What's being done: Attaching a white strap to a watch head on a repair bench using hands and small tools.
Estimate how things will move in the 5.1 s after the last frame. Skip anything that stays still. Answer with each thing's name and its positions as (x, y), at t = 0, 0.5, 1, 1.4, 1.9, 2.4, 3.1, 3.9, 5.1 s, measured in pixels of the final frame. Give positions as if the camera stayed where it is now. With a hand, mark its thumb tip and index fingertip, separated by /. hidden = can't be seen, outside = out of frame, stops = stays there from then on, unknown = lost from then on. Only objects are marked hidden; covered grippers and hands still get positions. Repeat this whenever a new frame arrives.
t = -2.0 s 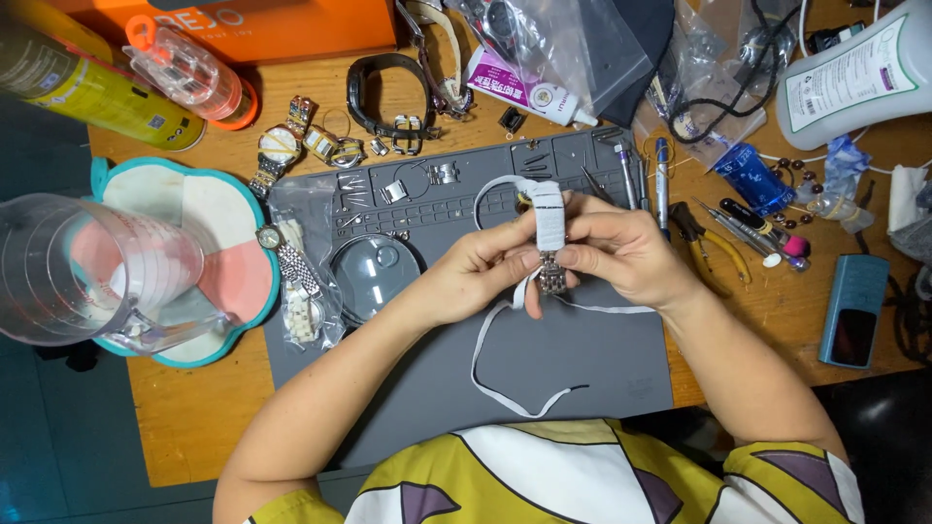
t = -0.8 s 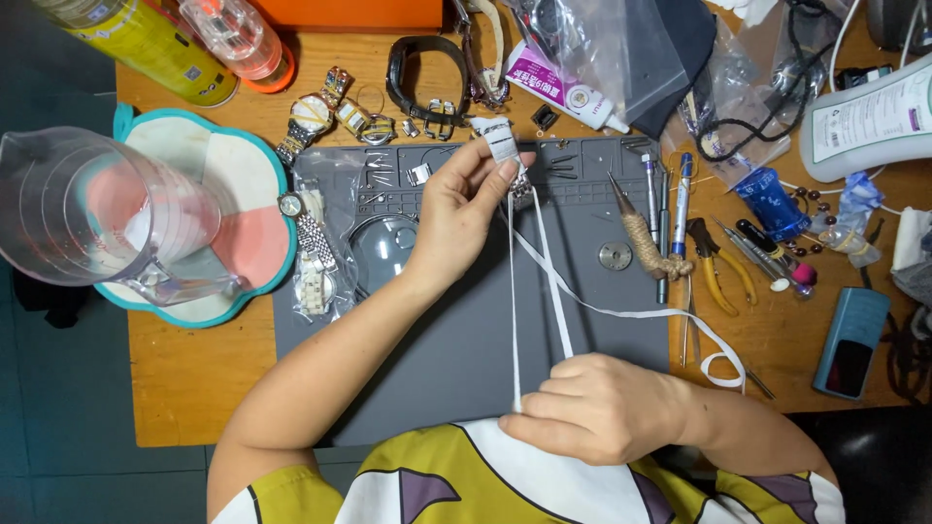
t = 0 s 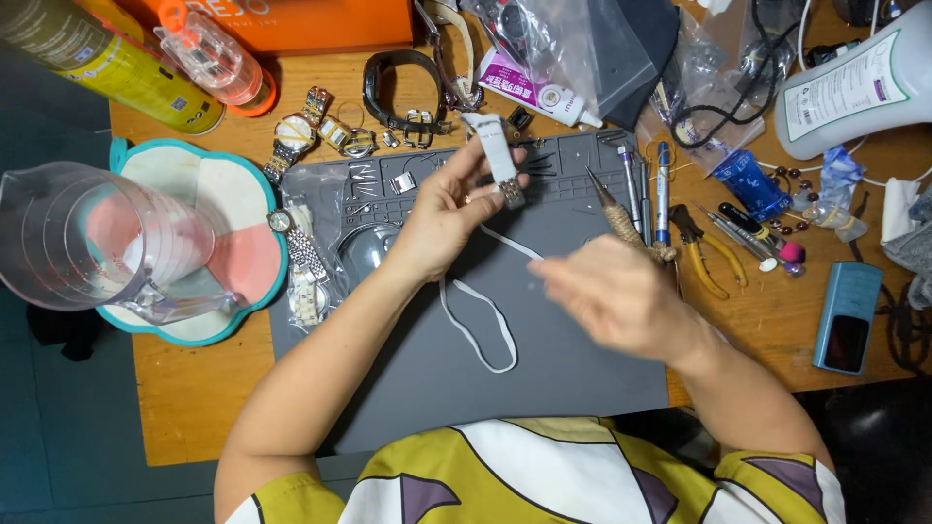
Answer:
metal-bracelet wristwatch with yellow bands: (502, 169) (546, 224) (489, 179) (466, 143) (540, 201) (531, 209) (452, 126) (540, 215) (555, 220)
long white strap: (492, 230) (548, 217) (511, 242) (485, 240) (537, 201) (530, 216) (461, 217) (549, 220) (552, 232)
left hand: (509, 201)/(496, 130) (535, 237)/(554, 182) (502, 194)/(530, 175) (486, 170)/(496, 149) (531, 227)/(541, 166) (519, 241)/(540, 192) (458, 149)/(463, 119) (528, 240)/(554, 202) (539, 242)/(553, 189)
right hand: (553, 293)/(526, 270) (551, 240)/(542, 229) (516, 349)/(516, 340) (494, 458)/(482, 441) (584, 235)/(578, 212) (520, 240)/(540, 249) outside/(595, 497) (543, 244)/(539, 226) (566, 248)/(546, 224)

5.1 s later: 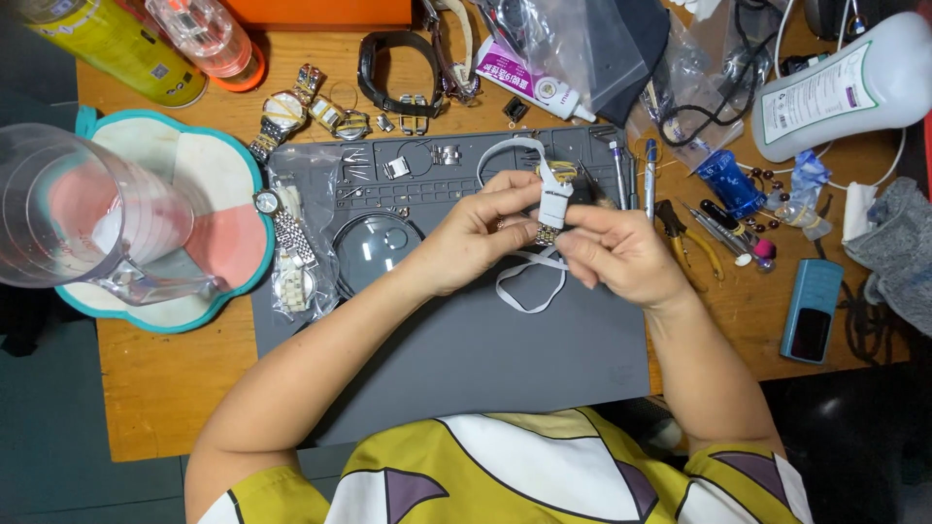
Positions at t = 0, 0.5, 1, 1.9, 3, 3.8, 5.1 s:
metal-bracelet wristwatch with yellow bands: (553, 207) (488, 133) (473, 104) (493, 199) (362, 150) (512, 218) (501, 226)
long white strap: (550, 218) (503, 230) (494, 243) (516, 260) (505, 244) (518, 255) (482, 243)
left hand: (536, 229)/(552, 176) (493, 151)/(497, 136) (476, 141)/(482, 99) (503, 246)/(508, 215) (369, 149)/(389, 150) (515, 264)/(518, 200) (512, 271)/(501, 190)
right hand: (564, 234)/(544, 210) (515, 329)/(524, 328) (773, 516)/(742, 483) (549, 269)/(549, 289) (887, 347)/(855, 328) (514, 265)/(523, 262) (529, 258)/(521, 274)

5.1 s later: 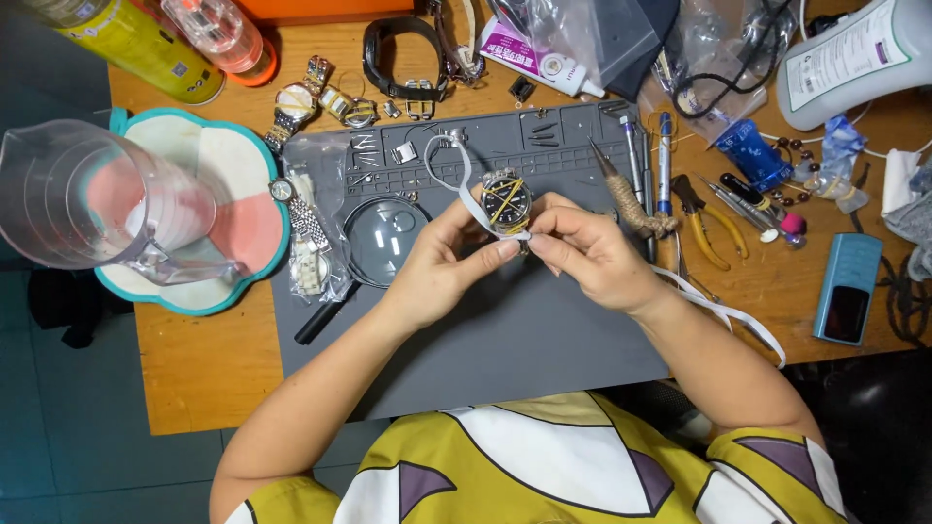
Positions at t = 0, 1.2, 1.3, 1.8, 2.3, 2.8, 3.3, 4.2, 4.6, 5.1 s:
metal-bracelet wristwatch with yellow bands: (507, 204) (449, 182) (474, 201) (508, 235) (510, 260) (498, 258) (485, 243) (505, 200) stops
long white strap: (488, 221) (466, 256) (473, 264) (493, 257) (494, 197) (503, 187) (495, 185) (475, 174) stops
small round metal disc: (586, 229) (586, 229) (586, 229) (588, 224) (590, 221) (592, 218) (585, 215) (528, 244) stops
left hand: (519, 249)/(506, 168) (416, 199)/(426, 159) (446, 219)/(454, 196) (468, 222)/(462, 205) (509, 271)/(515, 262) (472, 246)/(491, 244) (481, 254)/(498, 243) (507, 250)/(517, 239) (509, 240)/(514, 239) (524, 240)/(524, 235)
right hand: (535, 236)/(528, 252) (700, 290)/(705, 277) (585, 285)/(590, 262) (518, 265)/(509, 257) (525, 276)/(520, 255) (596, 231)/(583, 207) (582, 236)/(579, 195) (533, 237)/(518, 228) (541, 228)/(528, 224) (545, 228)/(533, 221)

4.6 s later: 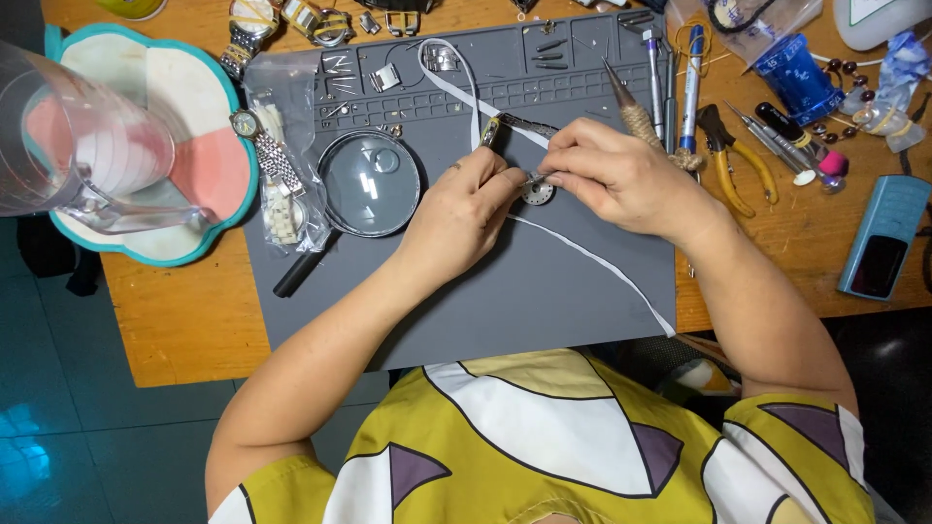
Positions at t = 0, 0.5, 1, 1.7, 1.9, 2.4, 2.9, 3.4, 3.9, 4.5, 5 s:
metal-bracelet wristwatch with yellow bands: (517, 135) (516, 139) (537, 139) (520, 140) (515, 139) (507, 138) (513, 139) (518, 140) (521, 133) (518, 150) (523, 101)
long white strap: (485, 114) (485, 114) (485, 114) (485, 114) (485, 114) (485, 114) (485, 114) (485, 114) (485, 114) (519, 209) (524, 143)
pointed tool with twine-wrapped handle: (635, 116) (635, 116) (635, 116) (641, 110) (584, 151) (563, 157) (516, 207) (586, 141) (561, 88) stops
yellow-handled pliers: (731, 154) (731, 154) (731, 154) (731, 154) (731, 154) (731, 154) (731, 154) (731, 154) (744, 137) (650, 146) (562, 88)
left hand: (518, 187)/(523, 184) (534, 186)/(534, 181) (534, 188)/(536, 174) (521, 191)/(522, 175) (521, 190)/(518, 179) (513, 193)/(516, 186) (513, 191)/(516, 186) (515, 189)/(520, 175) (519, 183)/(529, 170) (522, 199)/(532, 198) (489, 144)/(496, 140)
right hand: (554, 172)/(540, 168) (560, 172)/(546, 164) outside (634, 131)/(635, 118) (581, 177)/(595, 137) (558, 171)/(568, 142) (523, 205)/(531, 180) (583, 153)/(607, 121) (750, 151)/(759, 166) (634, 181)/(634, 161) (535, 117)/(546, 122)

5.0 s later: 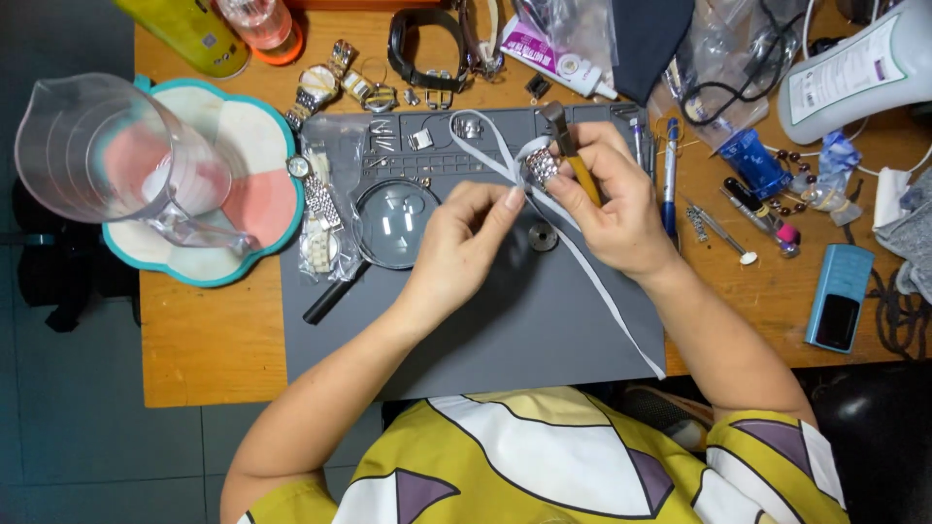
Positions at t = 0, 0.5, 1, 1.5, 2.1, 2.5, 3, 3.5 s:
metal-bracelet wristwatch with yellow bands: (542, 164) (501, 211) (501, 215) (503, 214) (498, 207) (496, 191) (494, 212) (500, 199)
long white strap: (536, 199) (508, 181) (509, 185) (506, 181) stops
yellow-handled pliers: (572, 157) (566, 204) (563, 191) (560, 196) (550, 203) (542, 207) (543, 208) (547, 228)
left hand: (515, 195)/(517, 193) (502, 194)/(514, 181) (503, 198)/(512, 188) (501, 203)/(512, 187) (500, 201)/(503, 186) (494, 195)/(497, 183) (498, 191)/(505, 185) (501, 198)/(511, 190)
right hand: (552, 177)/(559, 181) (570, 204)/(581, 228) (548, 200)/(585, 209) (545, 204)/(579, 215) (535, 212)/(571, 223) (529, 215)/(561, 234) (533, 206)/(561, 237) (540, 211)/(538, 249)

